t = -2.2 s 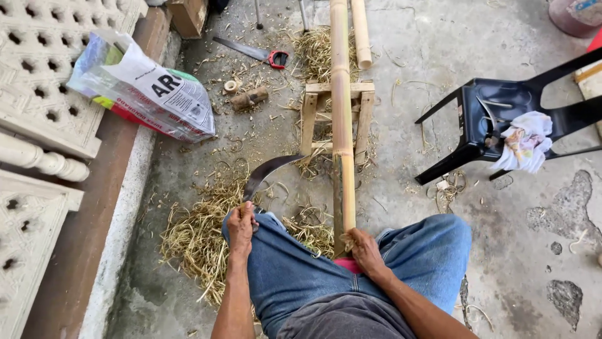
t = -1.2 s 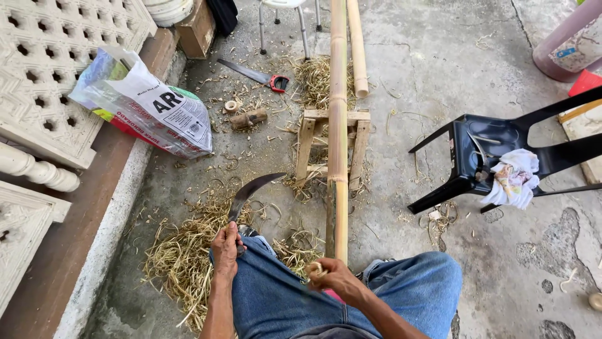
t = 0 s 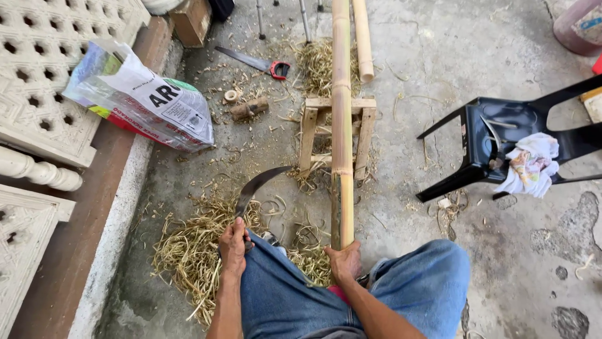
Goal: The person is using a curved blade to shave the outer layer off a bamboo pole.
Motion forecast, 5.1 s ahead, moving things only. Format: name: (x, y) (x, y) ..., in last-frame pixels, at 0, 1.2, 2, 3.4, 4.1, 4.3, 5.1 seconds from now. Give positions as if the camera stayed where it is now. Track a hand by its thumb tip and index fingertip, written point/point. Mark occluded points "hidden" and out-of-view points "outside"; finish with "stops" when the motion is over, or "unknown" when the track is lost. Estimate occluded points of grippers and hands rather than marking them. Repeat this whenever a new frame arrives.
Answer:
curved sickle blade: (250, 188) (251, 193) (259, 189) (277, 198) (290, 187) (302, 197) (318, 189)
long bamboo pole: (341, 143) (328, 146) (325, 157) (331, 170) (318, 163) stops
left hand: (238, 221)/(245, 231) (238, 221)/(242, 231) (247, 223)/(254, 231) (268, 237)/(277, 242) (276, 212)/(277, 223) (284, 210)/(280, 221) (312, 193)/(303, 191)
right hand: (326, 251)/(352, 250) (320, 251)/(333, 242) (316, 255)/(342, 250) (323, 273)/(349, 269) (356, 253)/(352, 263) (379, 228)/(383, 229) (330, 192)/(341, 195)

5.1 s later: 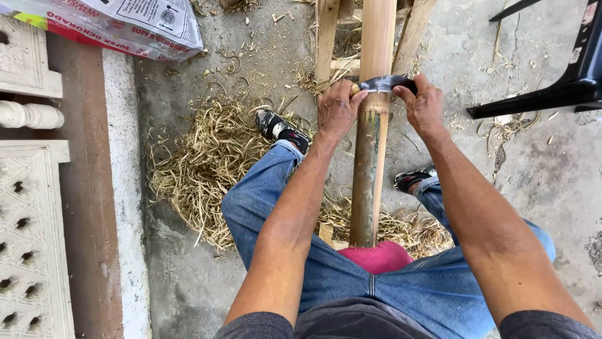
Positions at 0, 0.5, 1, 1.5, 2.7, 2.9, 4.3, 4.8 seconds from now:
curved sickle blade: (376, 85) (378, 140) (375, 182) (389, 77) (377, 185) (383, 120) (380, 211) (393, 91)
left hand: (367, 93)/(353, 90) (364, 148)/(352, 149) (367, 190)/(353, 188) (378, 83)/(363, 77) (367, 195)/(353, 196) (371, 128)/(359, 125) (375, 217)/(363, 207) (382, 100)/(365, 93)
right hand: (394, 89)/(411, 91) (392, 143)/(408, 147) (396, 188)/(399, 189) (403, 83)/(412, 85) (395, 193)/(395, 192) (398, 123)/(402, 122) (393, 222)/(404, 222) (403, 98)/(414, 98)

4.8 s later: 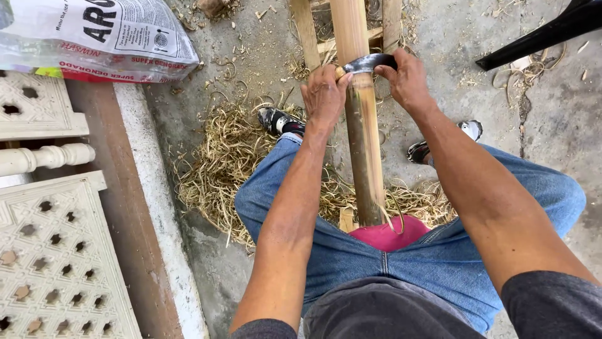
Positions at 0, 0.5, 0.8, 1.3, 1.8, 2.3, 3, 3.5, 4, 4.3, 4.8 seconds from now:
curved sickle blade: (364, 64) (375, 148) (377, 202) (354, 54) (362, 116) (365, 174) (356, 89) (362, 143) (362, 153) (354, 66) (359, 106)
left hand: (353, 76)/(335, 73) (364, 158)/(349, 156) (364, 209)/(352, 201) (343, 67)/(330, 70) (349, 126)/(335, 123) (353, 183)/(339, 185) (343, 99)/(331, 97) (350, 152)/(336, 144) (344, 156)/(335, 153) (340, 75)/(327, 76) (345, 116)/(331, 112)
right hand: (376, 69)/(389, 66) (392, 149)/(399, 151) (393, 205)/(403, 204) (372, 57)/(385, 57) (376, 116)/(394, 119) (387, 177)/(397, 182) (371, 91)/(390, 90) (376, 145)/(394, 146) (377, 157)/(387, 159) (371, 73)/(388, 73) (374, 111)/(396, 114)

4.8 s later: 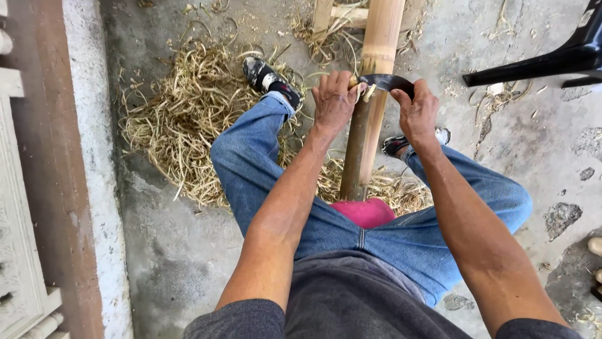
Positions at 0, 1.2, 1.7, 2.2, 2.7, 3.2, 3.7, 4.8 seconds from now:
curved sickle blade: (380, 81) (384, 39) (376, 89) (370, 137) (376, 102) (389, 50) (382, 138) (268, 102)
left hand: (364, 87)/(351, 80) (369, 44)/(356, 39) (360, 93)/(349, 86) (353, 141)/(345, 133) (363, 105)/(349, 108) (376, 59)/(361, 52) (368, 142)/(355, 139) (259, 156)/(270, 164)
right hand: (393, 90)/(412, 99) (397, 46)/(413, 49) (387, 95)/(406, 101) (380, 144)/(399, 152) (390, 108)/(394, 109) (399, 59)/(411, 60) (393, 145)/(407, 150) (360, 198)/(356, 195)

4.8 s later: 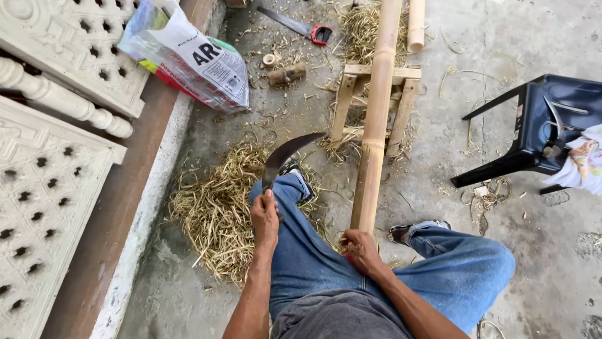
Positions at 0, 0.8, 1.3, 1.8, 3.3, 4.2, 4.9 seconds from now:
curved sickle blade: (279, 155) (279, 153) (285, 156) (290, 161) (359, 135) (354, 222) (365, 124)
long bamboo pole: (376, 119) (376, 119) (360, 117) (363, 124) (360, 128) stops
small tuft of bamboo shavings: (343, 244) (411, 210) (393, 189) stops
left hand: (268, 192)/(275, 204) (269, 186)/(277, 198) (272, 188)/(275, 199) (276, 186)/(275, 194) (348, 139)/(339, 137) (346, 218)/(335, 216) (357, 126)/(346, 122)
right hand: (348, 243)/(345, 242) (406, 217)/(420, 194) (338, 204)/(363, 202) (345, 210)/(350, 206) (365, 142)/(377, 143) (362, 235)/(369, 237) (371, 129)/(381, 132)

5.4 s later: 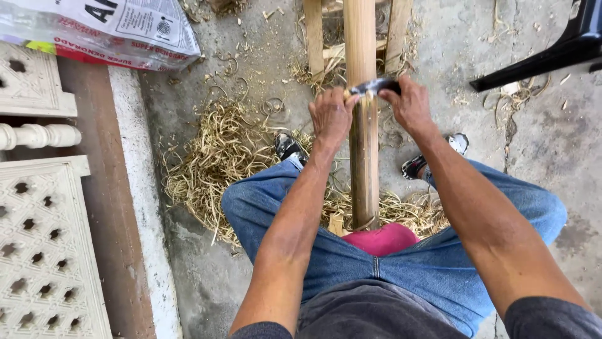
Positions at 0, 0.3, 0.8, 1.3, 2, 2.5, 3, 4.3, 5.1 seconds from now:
curved sickle blade: (370, 88) (373, 117) (372, 197) (377, 61) (378, 105) (385, 152) (384, 191) (386, 132) (375, 152)
left hand: (358, 97)/(346, 99) (360, 125)/(347, 129) (364, 204)/(352, 197) (363, 72)/(351, 75) (365, 115)/(352, 114) (374, 162)/(359, 156) (373, 204)/(362, 198) (377, 142)/(361, 136) (365, 163)/(351, 164)
right hand: (383, 91)/(394, 91) (383, 121)/(399, 119) (388, 202)/(401, 203) (393, 65)/(397, 64) (388, 108)/(400, 106) (393, 156)/(412, 158) (395, 203)/(396, 196) (395, 137)/(411, 137) (390, 155)/(395, 154)

